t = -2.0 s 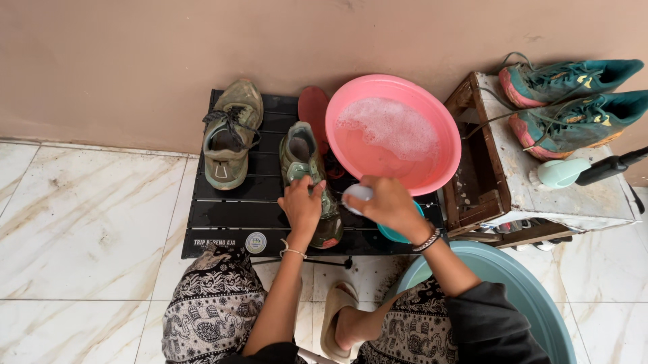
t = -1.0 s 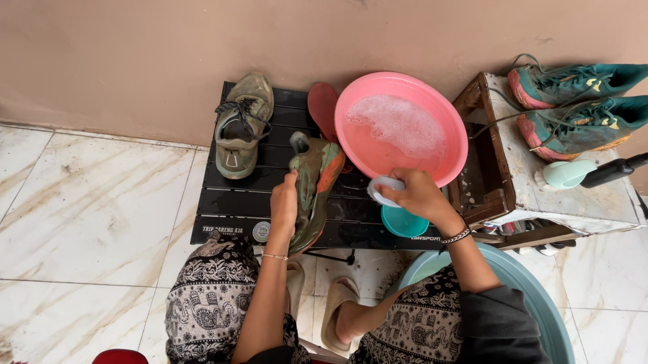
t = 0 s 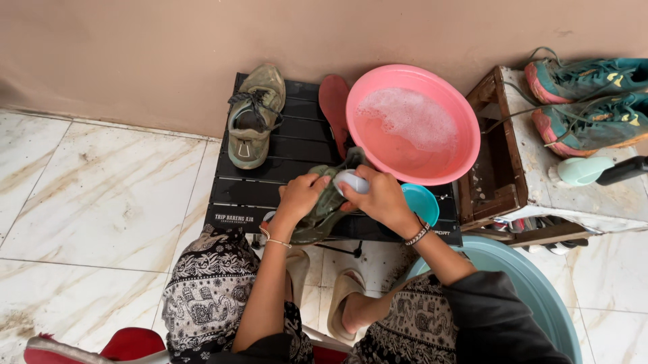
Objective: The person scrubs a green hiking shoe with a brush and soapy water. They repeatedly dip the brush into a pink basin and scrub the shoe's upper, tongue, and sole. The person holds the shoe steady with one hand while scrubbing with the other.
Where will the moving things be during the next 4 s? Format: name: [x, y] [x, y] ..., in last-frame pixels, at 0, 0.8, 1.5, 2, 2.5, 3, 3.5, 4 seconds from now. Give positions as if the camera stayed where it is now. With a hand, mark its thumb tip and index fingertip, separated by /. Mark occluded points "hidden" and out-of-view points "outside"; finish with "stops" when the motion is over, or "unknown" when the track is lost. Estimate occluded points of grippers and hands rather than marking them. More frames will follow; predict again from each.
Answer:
green hiking shoe with orange sole, unlaced: [324, 202] [329, 209] [328, 190] [337, 187] [338, 190] [338, 190] [339, 188] [340, 185]
white scrub brush with loop handle: [350, 184] [356, 189] [366, 190] [385, 177] [391, 182] [410, 210] [336, 198] [338, 196]
left hand: [326, 174]/[322, 180] [329, 187]/[327, 189] [321, 171]/[321, 173] [340, 166]/[340, 168] [333, 172]/[333, 175] [334, 185]/[329, 181] [332, 178]/[331, 180] [331, 177]/[331, 179]
right hand: [342, 188]/[355, 183] [344, 197]/[359, 191] [384, 167]/[372, 176] [402, 168]/[396, 169] [409, 166]/[401, 174] [392, 205]/[404, 205] [328, 210]/[337, 198] [325, 209]/[331, 200]

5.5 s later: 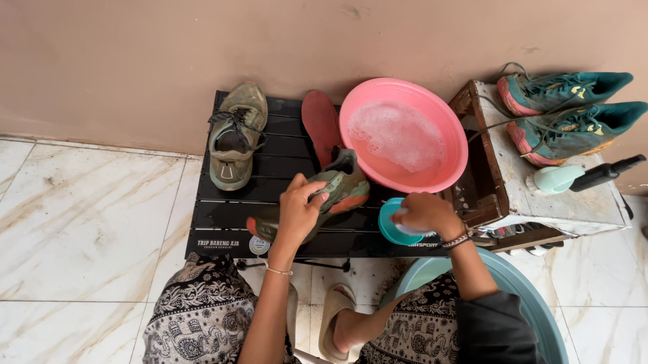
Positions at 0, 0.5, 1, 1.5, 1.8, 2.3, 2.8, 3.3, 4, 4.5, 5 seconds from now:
green hiking shoe with orange sole, unlaced: [318, 199] [309, 210] [310, 209] [310, 208] [311, 208] [313, 211] [316, 209] [308, 207] [310, 215] stops
white scrub brush with loop handle: [408, 224] [376, 198] [343, 196] [329, 204] [329, 203] [362, 190] [399, 209] [362, 191] [349, 199] [339, 211] [354, 196]
left hand: [327, 194]/[325, 184] [336, 207]/[333, 197] [324, 206]/[326, 196] [323, 204]/[328, 195] [324, 204]/[328, 195] [331, 207]/[337, 199] [338, 211]/[341, 205] [329, 195]/[328, 192] stops
right hand: [389, 219]/[398, 219] [364, 203]/[375, 195] [334, 203]/[344, 198] [318, 213]/[329, 213] [324, 209]/[329, 211] [352, 192]/[364, 190] [387, 206]/[399, 205] [350, 201]/[358, 188] [338, 213]/[346, 205] [332, 226]/[340, 223] [341, 206]/[355, 203]

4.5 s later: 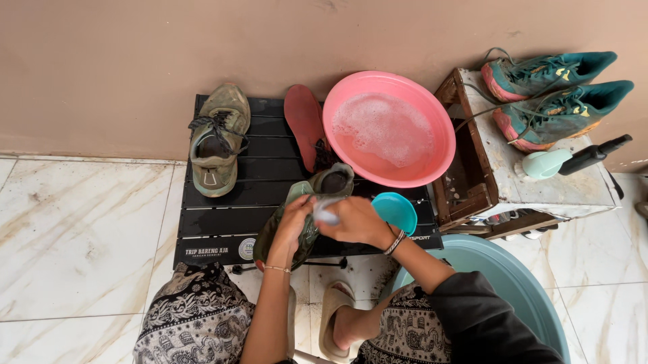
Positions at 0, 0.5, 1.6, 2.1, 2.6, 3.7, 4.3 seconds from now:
green hiking shoe with orange sole, unlaced: [303, 215] [304, 215] [304, 214] [307, 207] [311, 200] [307, 204] [312, 208]
white scrub brush with loop handle: [326, 211] [341, 195] [384, 208] [351, 205] [312, 220] [368, 203] [348, 197]
left hand: [315, 199]/[318, 195] [315, 198]/[315, 196] [320, 222]/[314, 209] [307, 257]/[293, 199] [320, 245]/[293, 201] [300, 198]/[292, 191] [309, 205]/[306, 200]
right hand: [319, 227]/[328, 224] [328, 206]/[342, 202] [374, 213]/[385, 207] [339, 207]/[350, 199] [307, 226]/[312, 220] [357, 207]/[369, 204] [337, 201]/[347, 194]

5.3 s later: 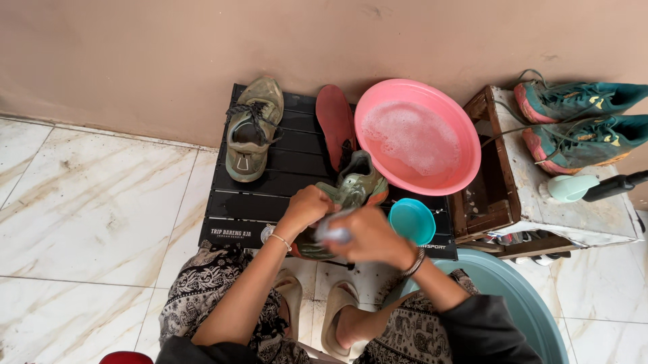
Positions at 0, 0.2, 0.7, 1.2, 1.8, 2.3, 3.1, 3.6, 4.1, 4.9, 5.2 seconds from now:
white scrub brush with loop handle: [334, 229] [334, 226] [348, 214] [351, 214] [359, 205] [404, 218] [363, 197] [335, 226] [338, 228] [407, 222] [358, 208]
left hand: [338, 206]/[333, 205] [332, 200]/[328, 200] [335, 200]/[332, 202] [332, 195]/[329, 199] [329, 194]/[325, 200] [331, 208]/[324, 204] [329, 203]/[325, 205] [330, 198]/[328, 213] [329, 192]/[320, 208] [327, 203]/[321, 197] [332, 209]/[325, 203]
right hand: [325, 246]/[328, 239] [330, 242]/[330, 239] [339, 230]/[345, 226] [343, 232]/[350, 228] [349, 223]/[355, 216] [392, 221]/[397, 217] [354, 215]/[362, 209] [326, 245]/[328, 239] [332, 252]/[335, 245] [399, 224]/[406, 219] [351, 221]/[355, 203]

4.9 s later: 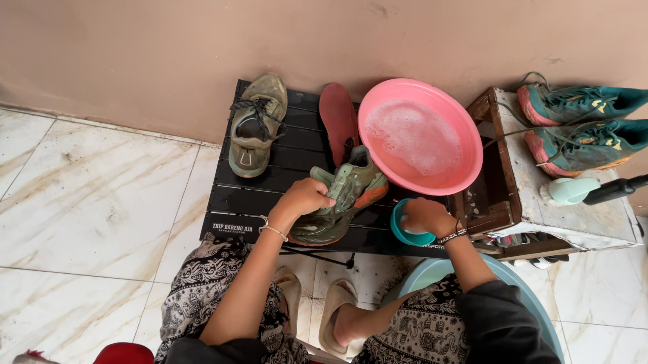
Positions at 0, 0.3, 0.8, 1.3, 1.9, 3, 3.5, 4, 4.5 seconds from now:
white scrub brush with loop handle: [408, 222] [362, 206] [321, 238] [321, 247] [326, 233] [305, 249] [405, 222] [355, 210] [316, 235]
left hand: [330, 201]/[324, 195] [335, 207]/[328, 201] [345, 214]/[340, 213] [342, 212]/[336, 209] [342, 209]/[337, 206] stops
right hand: [401, 224]/[407, 219] [355, 218]/[359, 200] [309, 247]/[323, 242] [307, 266]/[314, 257] [313, 247]/[323, 240] [291, 258]/[304, 257] [396, 224]/[407, 226] [350, 225]/[351, 210] [300, 248]/[306, 244]

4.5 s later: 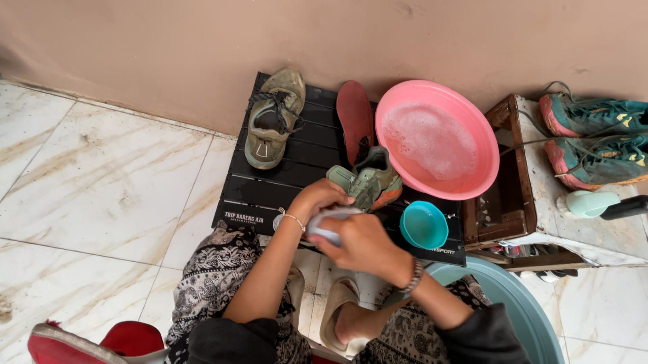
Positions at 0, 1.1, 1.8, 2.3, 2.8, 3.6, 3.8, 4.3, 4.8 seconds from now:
green hiking shoe with orange sole, unlaced: [356, 197] [354, 195] [354, 196] [350, 199] [354, 198] [351, 192] [349, 189] [343, 190] [341, 187]
white scrub brush with loop handle: [329, 227] [327, 223] [338, 236] [415, 222] [394, 188] [355, 211] [370, 198] [365, 196] [420, 223]
left hand: [351, 201]/[345, 199] [352, 201]/[345, 200] [352, 201]/[344, 200] [349, 196]/[341, 195] [360, 185]/[351, 189] [345, 177]/[338, 185] [345, 174]/[339, 183] [346, 167]/[342, 176] [338, 170]/[332, 178]
right hand: [313, 239]/[319, 236] [315, 232]/[318, 232] [328, 231]/[326, 236] [404, 218]/[414, 224] [380, 201]/[388, 188] [344, 230]/[357, 229] [357, 221]/[366, 217] [354, 216]/[361, 210] [411, 224]/[415, 220]

